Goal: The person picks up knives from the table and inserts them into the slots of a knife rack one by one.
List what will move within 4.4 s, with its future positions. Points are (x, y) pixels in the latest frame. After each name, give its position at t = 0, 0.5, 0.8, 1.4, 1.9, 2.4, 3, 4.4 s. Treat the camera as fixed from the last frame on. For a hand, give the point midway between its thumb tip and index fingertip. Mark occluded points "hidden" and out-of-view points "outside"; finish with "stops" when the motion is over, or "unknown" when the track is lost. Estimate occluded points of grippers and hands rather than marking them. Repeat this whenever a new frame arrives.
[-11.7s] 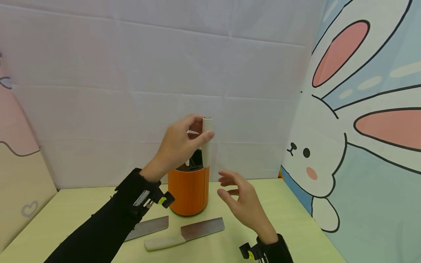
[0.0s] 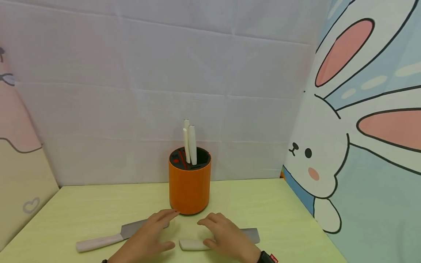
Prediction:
cream-handled cleaver: (220, 240) (220, 240) (219, 240) (219, 238) (210, 223) (211, 208) (207, 193) (206, 195)
left hand: (177, 229) (170, 228) (170, 227) (168, 226) (169, 227) (169, 226) (169, 226) (196, 176)
right hand: (200, 233) (196, 244) (196, 248) (196, 242) (200, 219) (202, 197) (209, 176) (206, 178)

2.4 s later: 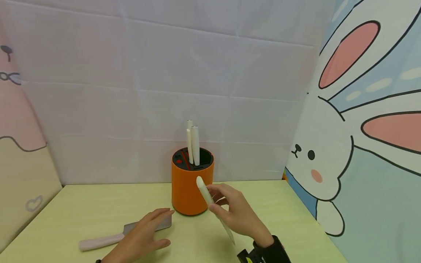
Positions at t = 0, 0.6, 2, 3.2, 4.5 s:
cream-handled cleaver: (214, 209) (211, 194) (209, 196) (209, 195) (194, 135)
left hand: (171, 226) (171, 226) (200, 177) (214, 166) (197, 106)
right hand: (206, 197) (212, 177) (210, 179) (208, 182) (217, 184)

